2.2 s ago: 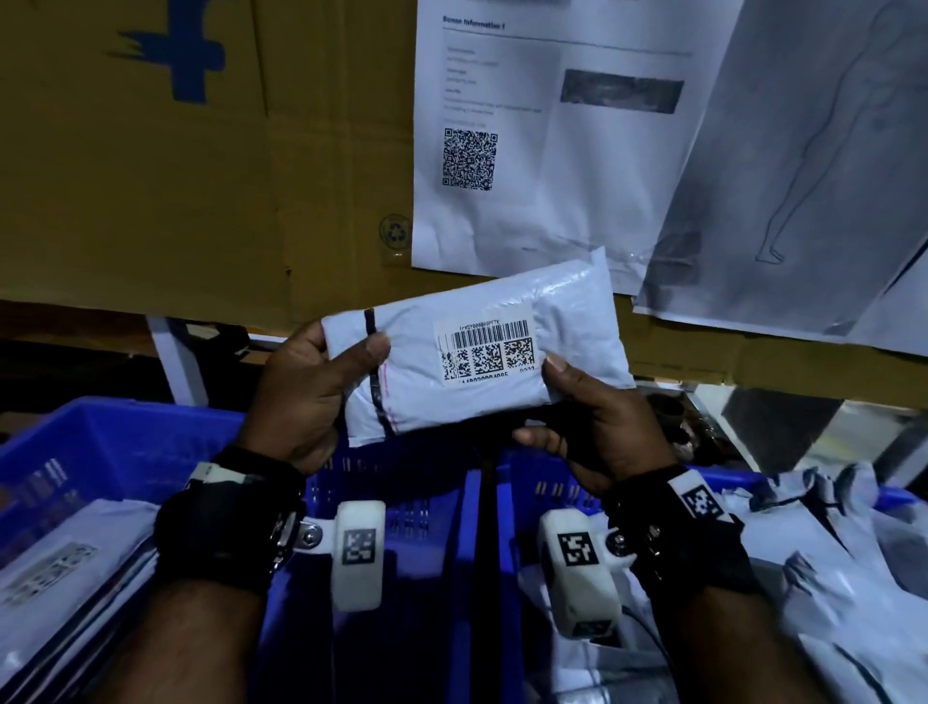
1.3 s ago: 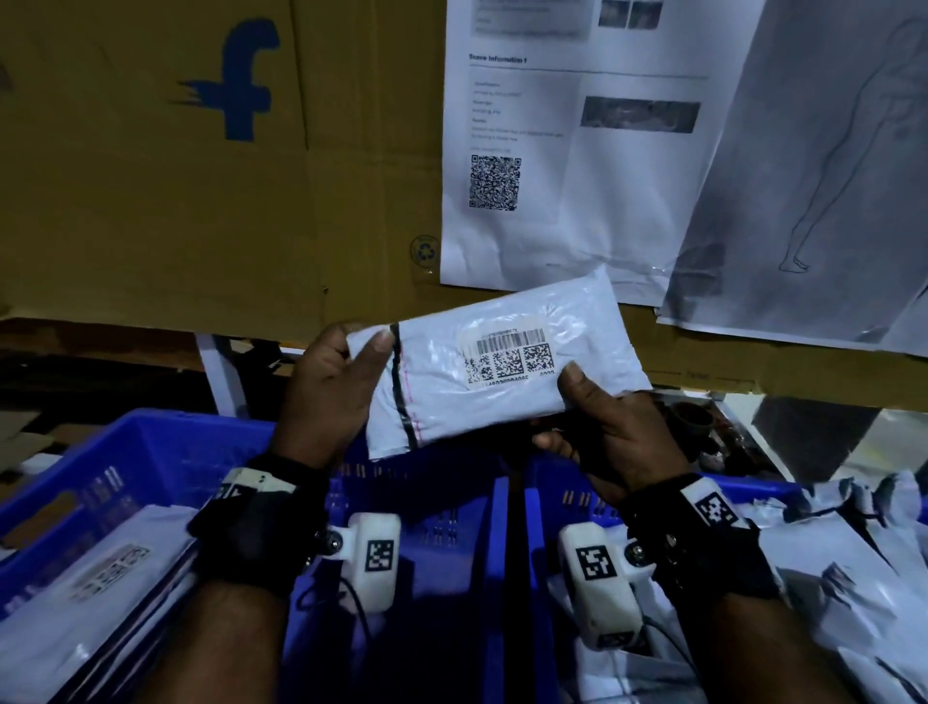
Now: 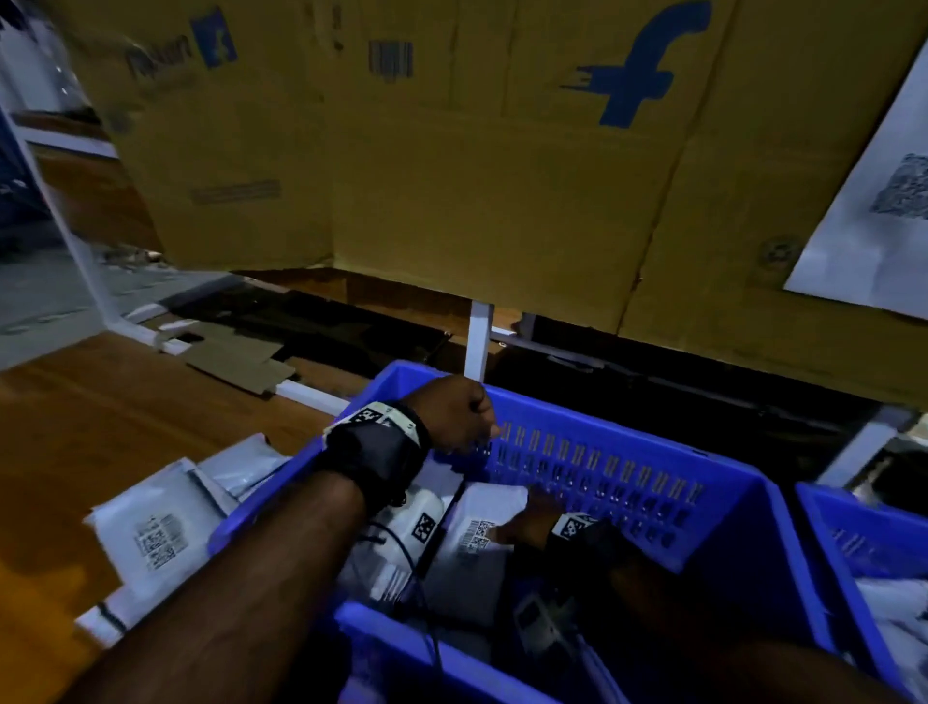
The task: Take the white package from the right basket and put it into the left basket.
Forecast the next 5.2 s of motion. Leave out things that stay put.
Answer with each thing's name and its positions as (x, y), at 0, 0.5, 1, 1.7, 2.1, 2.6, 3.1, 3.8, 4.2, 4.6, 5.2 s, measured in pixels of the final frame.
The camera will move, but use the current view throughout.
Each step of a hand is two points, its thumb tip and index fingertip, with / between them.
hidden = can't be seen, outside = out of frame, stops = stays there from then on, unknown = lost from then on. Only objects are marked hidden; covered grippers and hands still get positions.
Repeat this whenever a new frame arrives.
white package with black stripe: (476, 544) (466, 553) (455, 562) (481, 548) stops
white package with yellow-marked label: hidden hidden hidden hidden hidden (903, 680) (897, 673) (927, 589) outside (865, 445) (802, 450)
left hand: (492, 428)/(485, 434) (474, 430)/(467, 435) (479, 431)/(477, 436) (690, 395)/(686, 398) outside (908, 488)/(916, 496) (911, 513)/(917, 523) (927, 508)/(926, 508) outside (893, 430)/(864, 402) (770, 360)/(765, 346)

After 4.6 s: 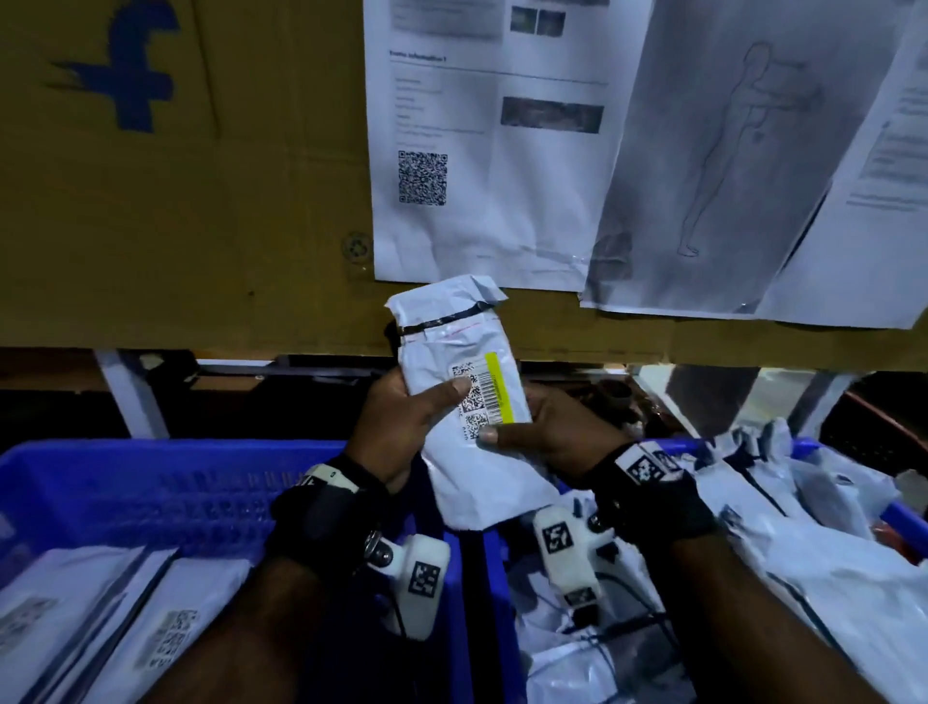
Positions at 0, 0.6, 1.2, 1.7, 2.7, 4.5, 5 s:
white package with yellow-marked label: (467, 404) (431, 421) (430, 420) (450, 448) (181, 471) hidden hidden
left hand: (470, 387)/(466, 366) (386, 347)/(390, 334) (378, 332)/(377, 327) (405, 365)/(400, 328) (159, 390)/(169, 396) (150, 505)/(135, 519) (155, 513)/(144, 527)
right hand: (479, 436)/(468, 405) (461, 453)/(449, 427) (470, 453)/(457, 420) (484, 450)/(475, 438) (231, 404)/(235, 405) unknown

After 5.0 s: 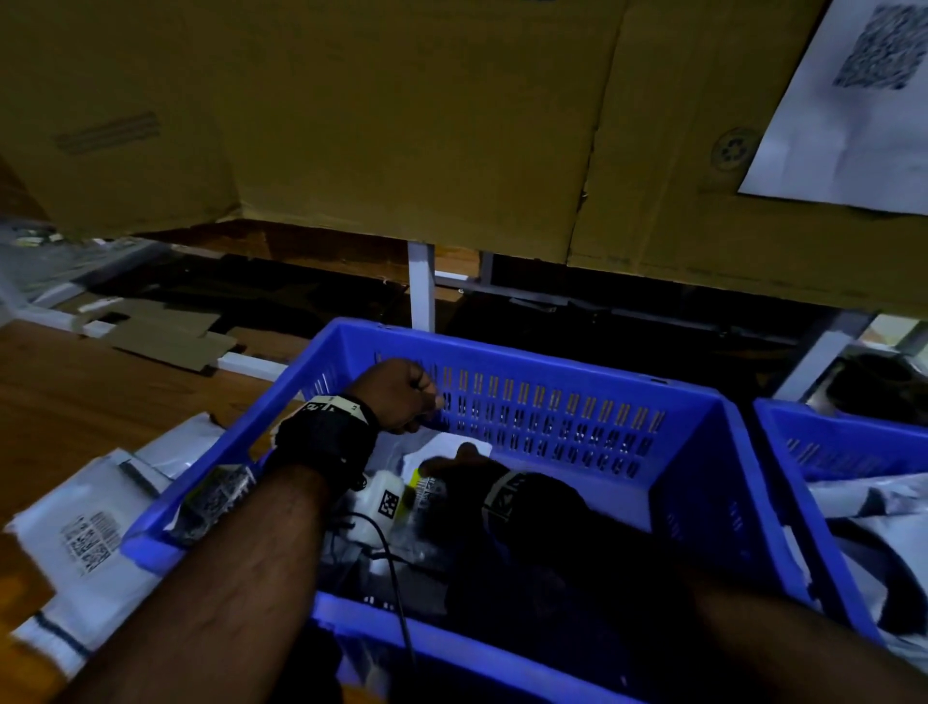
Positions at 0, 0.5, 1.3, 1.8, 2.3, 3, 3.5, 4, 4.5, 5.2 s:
white package with yellow-marked label: hidden (433, 495) (509, 521) (509, 521) (509, 521) (509, 521) (509, 521) (509, 521) (509, 521) hidden
plain white package with barcode: hidden hidden hidden outside outside (826, 354) (747, 339) (769, 361) (805, 324) (822, 349)
left hand: (437, 398)/(429, 408) (442, 396)/(434, 403) (733, 361)/(726, 344) (773, 379)/(783, 380) (813, 402)/(823, 404) (783, 308)/(754, 285) (670, 258)/(671, 246) (730, 271)/(716, 258) (770, 336)/(768, 314) (758, 338)/(759, 320)

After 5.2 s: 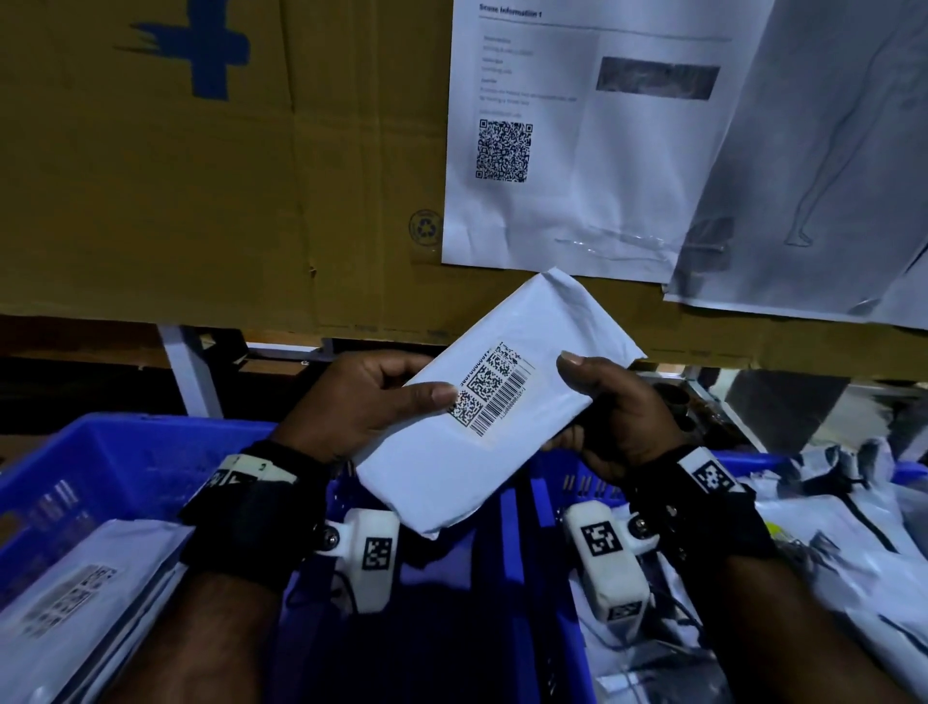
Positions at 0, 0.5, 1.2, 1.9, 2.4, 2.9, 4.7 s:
plain white package with barcode: (496, 399) (487, 399) (485, 403) (433, 302) (475, 351) (492, 337) (200, 641)
left hand: (450, 394)/(460, 376) (448, 397)/(462, 380) (442, 378)/(453, 389) (437, 378)/(456, 343) (377, 336)/(377, 301) (408, 401)/(424, 327) (185, 451)/(183, 459)
right hand: (555, 370)/(523, 375) (571, 336)/(550, 323) (593, 319)/(560, 356) (506, 410)/(509, 377) (581, 372)/(566, 332) (615, 334)/(582, 316) (286, 559)/(279, 588)

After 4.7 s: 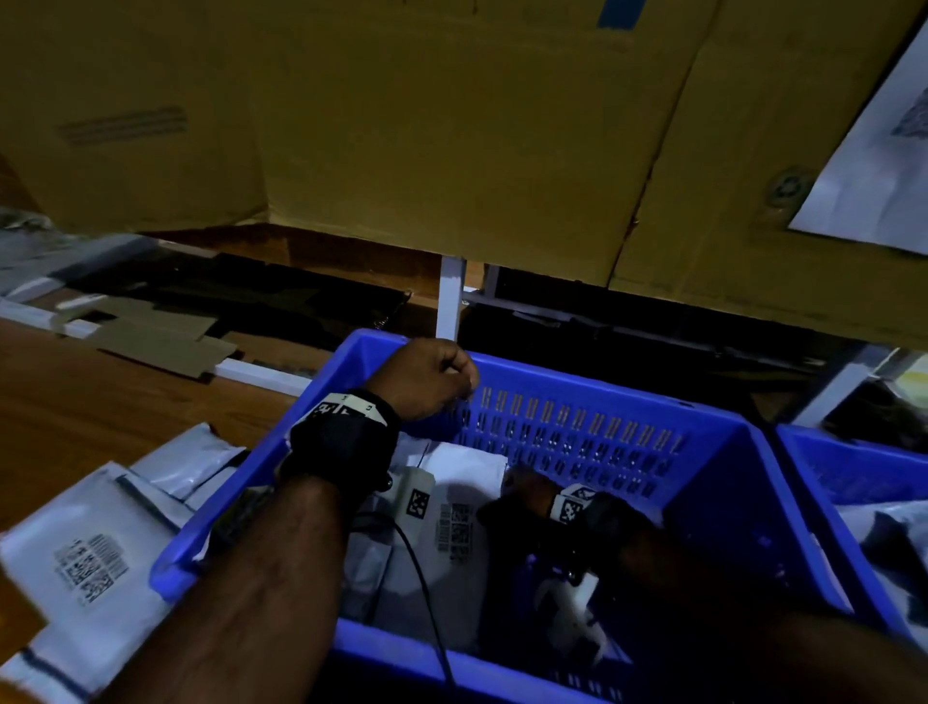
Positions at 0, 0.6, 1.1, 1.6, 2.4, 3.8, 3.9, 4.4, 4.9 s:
plain white package with barcode: (447, 537) (457, 526) (467, 515) (467, 515) (467, 515) (467, 515) (467, 515) hidden hidden
white package with yellow label and red dashes: hidden hidden hidden hidden (876, 532) (878, 397) (869, 403) (830, 381) (815, 390)
left hand: (464, 377)/(472, 385) (461, 375)/(468, 384) (468, 381)/(476, 389) (730, 377)/(732, 364) (795, 449)/(805, 452) (855, 438)/(853, 385) (835, 448)/(848, 400) (757, 363)/(724, 335) (751, 315)/(755, 322)

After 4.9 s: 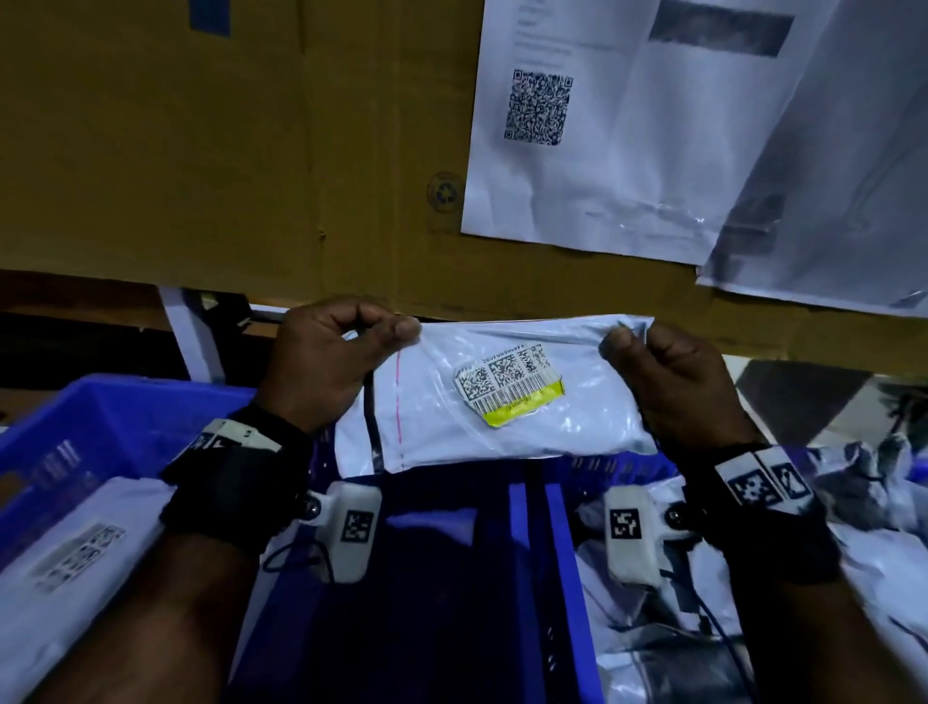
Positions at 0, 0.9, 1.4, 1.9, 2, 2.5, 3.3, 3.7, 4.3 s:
white package with yellow label and red dashes: (496, 392) (516, 381) (516, 379) (505, 419) (503, 439) (557, 333) (518, 346) (514, 360) (516, 357)
left hand: (414, 323)/(414, 330) (395, 297)/(413, 307) (382, 286)/(390, 315) (397, 293)/(415, 301) (416, 307)/(435, 311) (469, 342)/(462, 305) (408, 304)/(411, 293) (393, 279)/(402, 309) (371, 282)/(384, 297)
right hand: (611, 329)/(613, 371) (605, 335)/(620, 348) (614, 328)/(618, 345) (613, 357)/(613, 392) (593, 364)/(592, 389) (570, 357)/(561, 357) (650, 317)/(647, 333) (619, 346)/(605, 320) (628, 340)/(611, 317)

